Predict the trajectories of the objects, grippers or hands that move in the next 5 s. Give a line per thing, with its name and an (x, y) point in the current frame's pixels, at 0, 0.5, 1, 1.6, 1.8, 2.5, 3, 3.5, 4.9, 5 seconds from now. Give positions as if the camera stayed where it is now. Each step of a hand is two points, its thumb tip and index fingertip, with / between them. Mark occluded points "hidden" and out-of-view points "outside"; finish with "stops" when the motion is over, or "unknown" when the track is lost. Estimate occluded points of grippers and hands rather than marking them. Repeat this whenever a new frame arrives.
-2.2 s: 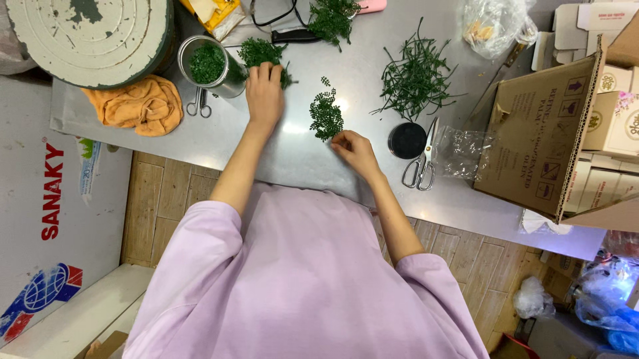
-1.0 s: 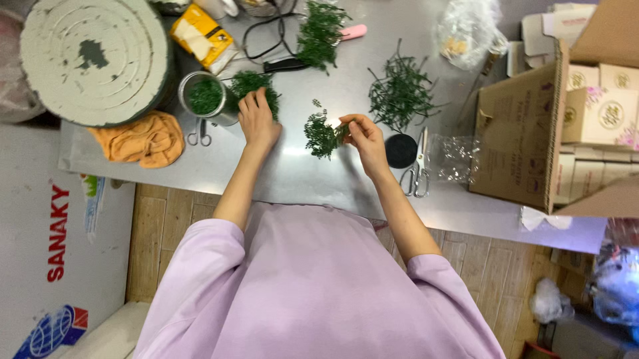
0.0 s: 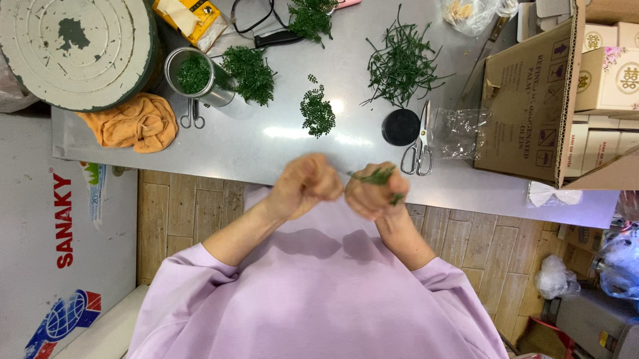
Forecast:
green leafy sprig: (377, 178) (356, 163) (383, 205) (359, 132) (357, 128) (367, 167) (362, 186) (371, 149) (346, 164) (383, 155)
left hand: (306, 160)/(311, 187) (348, 164)/(364, 148) (340, 205)/(333, 209) (320, 113)/(316, 107) (320, 104)/(315, 101) (347, 162)/(348, 167) (347, 185)/(353, 184) (330, 127)/(326, 109) (349, 173)/(344, 171) (340, 171)/(334, 177)
right hand: (396, 176)/(391, 201) (374, 153)/(368, 184) (414, 190)/(397, 202) (351, 144)/(350, 138) (348, 144)/(346, 140) (396, 168)/(387, 185) (385, 181)/(383, 193) (379, 149)/(363, 151) (371, 163)/(356, 172) (401, 158)/(387, 172)

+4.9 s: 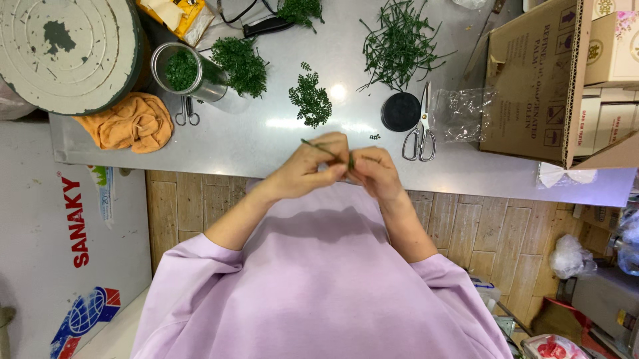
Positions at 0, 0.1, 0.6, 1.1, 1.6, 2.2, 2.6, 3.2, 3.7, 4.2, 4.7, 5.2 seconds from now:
green leafy sprig: (339, 158) (377, 146) (354, 132) (356, 143) (358, 137) (351, 142) (344, 191) (326, 121) (334, 144) (403, 81) hidden hidden
left hand: (341, 167)/(336, 165) (330, 166)/(325, 172) (342, 138)/(342, 131) (347, 159)/(342, 153) (348, 152)/(353, 139) (350, 148)/(346, 140) (334, 182)/(329, 184) (316, 128)/(316, 137) (323, 141)/(322, 151) (313, 109)/(312, 96) (302, 115)/(317, 87) (263, 74)/(258, 61)
right hand: (365, 154)/(351, 164) (396, 148)/(382, 164) (349, 137)/(355, 135) (359, 159)/(361, 165) (372, 146)/(353, 152) (355, 140)/(354, 145) (397, 154)/(390, 172) (339, 123)/(336, 119) (364, 130)/(359, 150) (401, 86)/(405, 70) (369, 141)/(377, 118) (329, 135)/(323, 121)

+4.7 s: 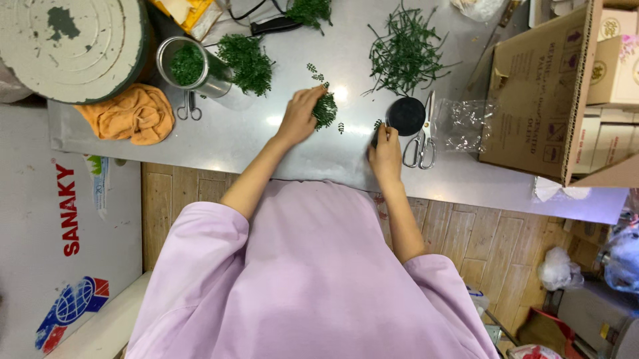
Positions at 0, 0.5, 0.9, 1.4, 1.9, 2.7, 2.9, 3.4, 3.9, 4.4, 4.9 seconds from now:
green leafy sprig: hidden hidden hidden (273, 72) (291, 98) (335, 128) (336, 127) (343, 134) (345, 166) (360, 156) (364, 156)
left hand: (307, 117)/(324, 90) (271, 74)/(266, 60) (269, 71)/(263, 64) (267, 60)/(269, 56) (285, 82)/(291, 84) (319, 111)/(327, 90) (341, 124)/(349, 102) (345, 129)/(345, 120) (334, 153)/(327, 171) (324, 131)/(341, 132) (345, 144)/(341, 150)
right hand: (372, 146)/(382, 124) (334, 138)/(329, 124) (337, 151)/(331, 141) (335, 153)/(328, 145) (322, 121)/(322, 100) (353, 118)/(349, 117) (355, 120)/(361, 117) (337, 145)/(338, 150) (357, 172)/(362, 186) (375, 147)/(373, 176) (368, 143)/(378, 169)

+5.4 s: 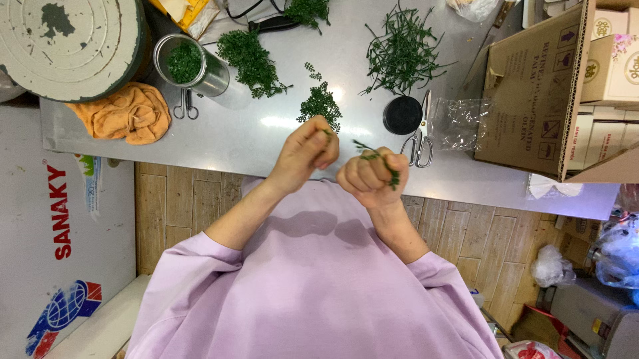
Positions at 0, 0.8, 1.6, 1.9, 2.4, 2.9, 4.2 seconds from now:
green leafy sprig: (379, 162) (373, 145) (336, 145) (335, 170) (335, 173) (348, 142) (340, 131)
left hand: (324, 134)/(327, 143) (334, 118)/(333, 116) (337, 140)/(338, 131) (331, 178)/(323, 169) (324, 160)/(318, 170) (333, 136)/(342, 137) (332, 132)/(336, 128)
right hand: (390, 154)/(389, 179) (389, 127)/(375, 161) (342, 138)/(324, 135) (341, 171)/(333, 185) (347, 172)/(356, 190) (336, 156)/(350, 158) (342, 138)/(350, 130)

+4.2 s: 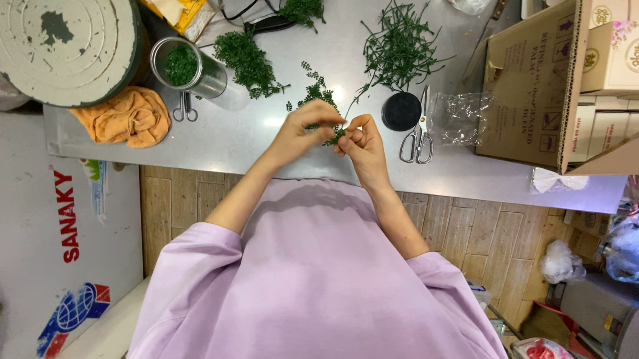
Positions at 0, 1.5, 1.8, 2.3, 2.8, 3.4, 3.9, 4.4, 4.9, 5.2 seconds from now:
green leafy sprig: (339, 130) (357, 180) (411, 146) (359, 143) (357, 153) (340, 145) (296, 127) (317, 129) (352, 111) hidden
left hand: (331, 131)/(335, 126) (347, 186)/(340, 188) (325, 147)/(327, 152) (353, 154)/(346, 146) (347, 164)/(336, 165) (338, 134)/(340, 142) (294, 126)/(301, 145) (314, 122)/(309, 133) (330, 129)/(325, 127) (303, 108)/(298, 106)
right hand: (342, 136)/(350, 128) (365, 196)/(373, 195) (436, 154)/(411, 175) (362, 149)/(355, 159) (352, 166)/(358, 172) (355, 144)/(349, 155) (398, 140)/(393, 163) (324, 125)/(324, 117) (359, 104)/(352, 105) (409, 63)/(414, 51)

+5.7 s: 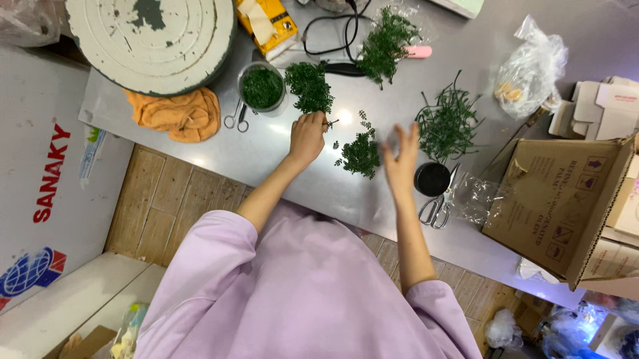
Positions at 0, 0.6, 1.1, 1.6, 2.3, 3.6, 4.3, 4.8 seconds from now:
green leafy sprig: (321, 122) (334, 132) (362, 185) (440, 222) (449, 261) (441, 219) (456, 222) (424, 221)
left hand: (323, 127)/(323, 124) (336, 128)/(333, 124) (358, 167)/(347, 179) (435, 220)/(455, 204) (445, 272)/(432, 272) (402, 182)/(404, 198) (402, 169)/(397, 182) (405, 209)/(395, 215)
right hand: (384, 143)/(397, 125) (329, 142)/(332, 132) (375, 183)/(366, 200) (450, 217)/(436, 240) (471, 233)/(459, 247) (458, 217)/(434, 231) (475, 228)/(440, 229) (465, 214)/(432, 231)

